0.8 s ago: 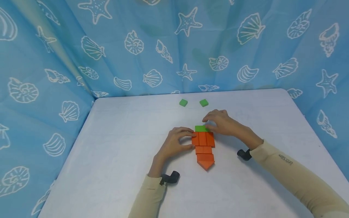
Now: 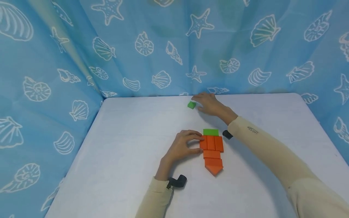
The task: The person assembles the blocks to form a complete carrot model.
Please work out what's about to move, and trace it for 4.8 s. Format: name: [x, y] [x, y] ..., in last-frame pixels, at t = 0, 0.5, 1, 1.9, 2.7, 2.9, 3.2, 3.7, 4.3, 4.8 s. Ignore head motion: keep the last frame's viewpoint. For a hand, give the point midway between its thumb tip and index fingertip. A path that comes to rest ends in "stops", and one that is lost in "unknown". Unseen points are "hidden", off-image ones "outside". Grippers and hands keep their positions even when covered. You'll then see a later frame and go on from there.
small green square block: [192, 105] [192, 108] [198, 118] [201, 127] stops
small green square block: [213, 106] [213, 106] [213, 106] [213, 106] [213, 107] [216, 108] [219, 113] [222, 122] [221, 125] [221, 127]
right hand: [197, 104] [195, 107] [200, 118] [205, 122] [216, 106] [218, 108] [222, 113] [226, 121] [224, 125] [224, 128]

